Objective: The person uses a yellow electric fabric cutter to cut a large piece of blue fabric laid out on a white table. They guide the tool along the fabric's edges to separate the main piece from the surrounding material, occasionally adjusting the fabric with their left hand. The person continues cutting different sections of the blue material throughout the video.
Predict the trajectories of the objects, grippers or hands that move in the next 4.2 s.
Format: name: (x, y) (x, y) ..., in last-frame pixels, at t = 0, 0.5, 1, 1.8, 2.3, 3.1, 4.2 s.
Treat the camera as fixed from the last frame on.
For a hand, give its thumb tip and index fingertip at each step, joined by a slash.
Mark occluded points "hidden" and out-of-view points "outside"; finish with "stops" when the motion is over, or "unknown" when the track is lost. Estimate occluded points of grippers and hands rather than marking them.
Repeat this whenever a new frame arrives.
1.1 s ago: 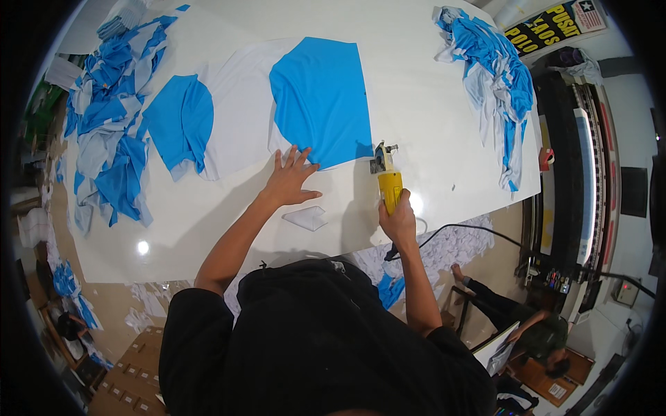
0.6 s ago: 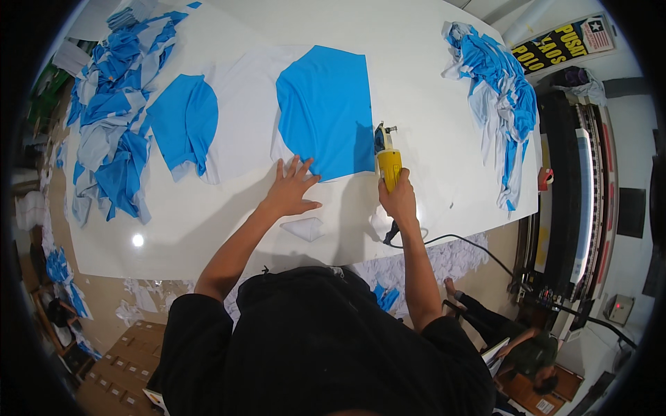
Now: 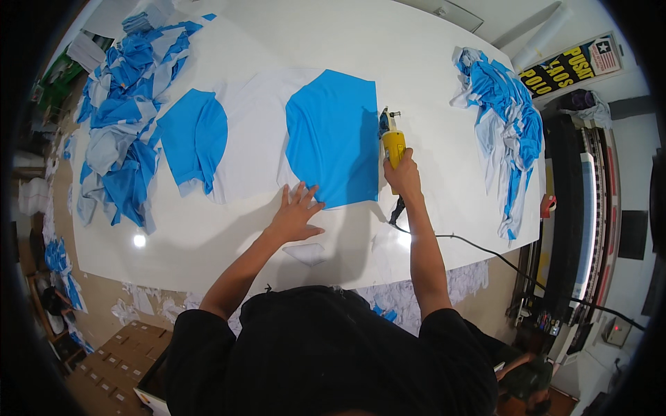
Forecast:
yellow electric fabric cutter: (392, 140) (391, 102) (409, 92) (382, 210) (358, 229) (352, 203) (363, 172)
large blue and white fabric piece: (296, 135) (296, 135) (272, 182) (283, 94) (280, 109) (280, 109) (276, 113)
left hand: (320, 233)/(322, 206) (320, 233)/(321, 208) (254, 182)/(245, 173) (290, 160)/(270, 127) (278, 189)/(258, 148) (277, 191)/(260, 149) (266, 198)/(249, 155)
right hand: (387, 161)/(404, 156) (385, 118)/(401, 115) (403, 105)/(418, 107) (383, 235)/(399, 218) (353, 254)/(372, 240) (347, 226)/(366, 216) (356, 193)/(374, 189)

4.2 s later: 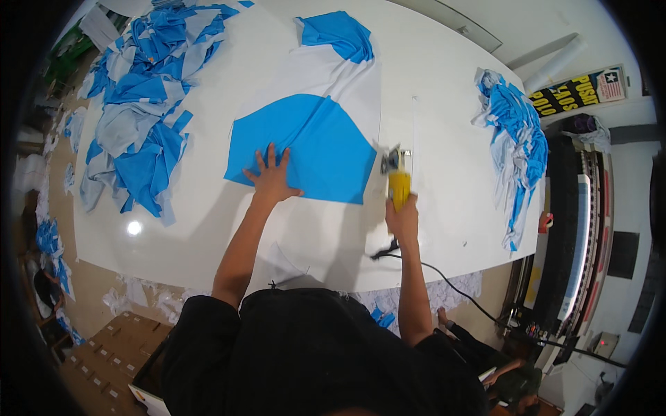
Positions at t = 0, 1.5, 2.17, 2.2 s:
yellow electric fabric cutter: (399, 181) (392, 264) (371, 259) (371, 258)
large blue and white fabric piece: (313, 112) (325, 161) (319, 160) (318, 160)
left hand: (300, 197)/(285, 151) (313, 277)/(310, 249) (312, 280)/(312, 254) (312, 279)/(312, 254)
right hand: (391, 201)/(407, 198) (392, 287)/(407, 272) (369, 280)/(386, 264) (369, 281)/(386, 264)

